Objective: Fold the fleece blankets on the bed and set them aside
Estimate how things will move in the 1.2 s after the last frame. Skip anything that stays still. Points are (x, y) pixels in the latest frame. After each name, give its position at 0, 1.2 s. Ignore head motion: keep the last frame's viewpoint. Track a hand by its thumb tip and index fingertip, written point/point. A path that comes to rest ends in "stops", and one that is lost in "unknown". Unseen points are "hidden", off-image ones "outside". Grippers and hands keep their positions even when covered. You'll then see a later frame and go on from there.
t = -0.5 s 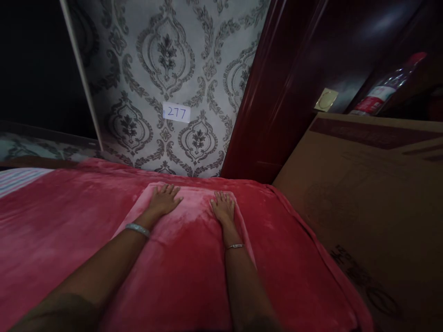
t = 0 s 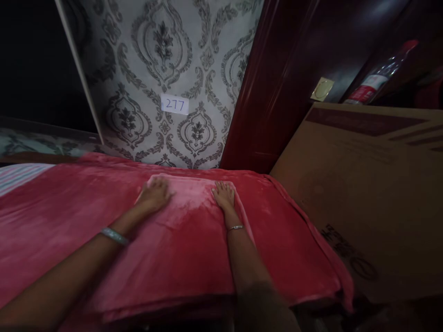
right hand: (213, 190)/(216, 183) (210, 214)/(211, 202)

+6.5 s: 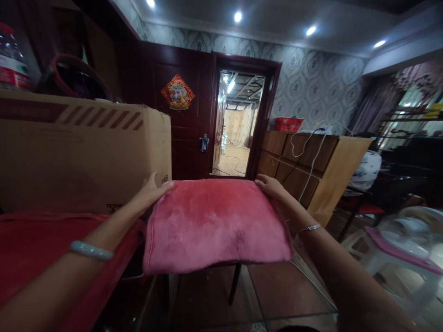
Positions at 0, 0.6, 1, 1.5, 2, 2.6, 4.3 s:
left hand: (178, 177)/(164, 166) (216, 223)/(208, 190) (207, 227)/(205, 192) (58, 315)/(74, 275) unknown
right hand: (249, 180)/(251, 175) (224, 188)/(221, 183) (223, 187)/(219, 179) (156, 265)/(147, 236) unknown

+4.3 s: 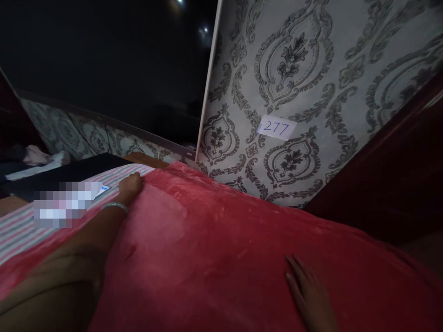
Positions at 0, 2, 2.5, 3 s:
long red-pink fleece blanket: (221, 263) hidden (245, 303) (257, 315)
right hand: (288, 273)/(285, 257) outside/(262, 331) outside outside

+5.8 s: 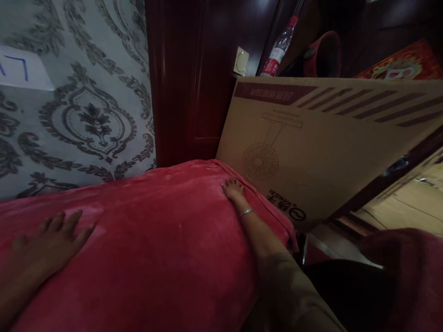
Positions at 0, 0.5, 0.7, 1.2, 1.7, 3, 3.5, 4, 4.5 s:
right hand: (221, 184)/(223, 181) (250, 208)/(252, 199) (251, 211)/(254, 202) (165, 292)/(156, 262) outside outside (223, 243)/(228, 224) (215, 230)/(218, 210) (234, 204)/(234, 195)

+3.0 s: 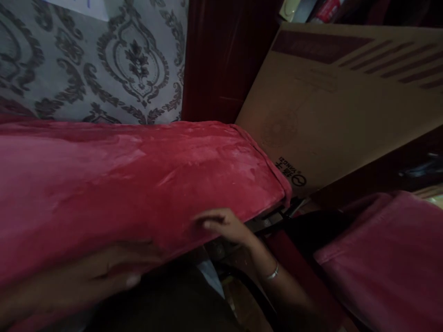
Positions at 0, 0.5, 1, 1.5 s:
left hand: (142, 260)/(163, 239) (195, 195)/(199, 180) (194, 194)/(197, 180) (191, 196)/(195, 180)
right hand: (199, 222)/(186, 215) (226, 183)/(233, 172) (223, 172)/(227, 159) (241, 159)/(244, 154)

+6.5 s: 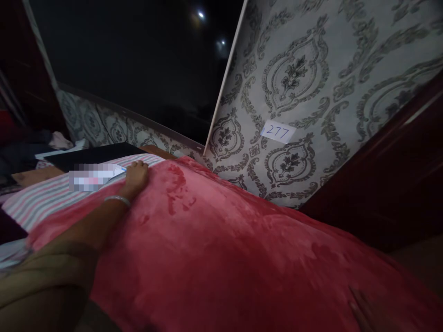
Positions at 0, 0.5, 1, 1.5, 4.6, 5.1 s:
left hand: (150, 172)/(150, 166) (185, 178)/(180, 171) (184, 168)/(182, 164) (178, 161)/(170, 158) (149, 226)/(151, 206) (112, 221)/(105, 205)
right hand: (355, 310)/(348, 277) (336, 277)/(334, 263) (300, 243)/(299, 231) (332, 254)/(330, 244) unknown

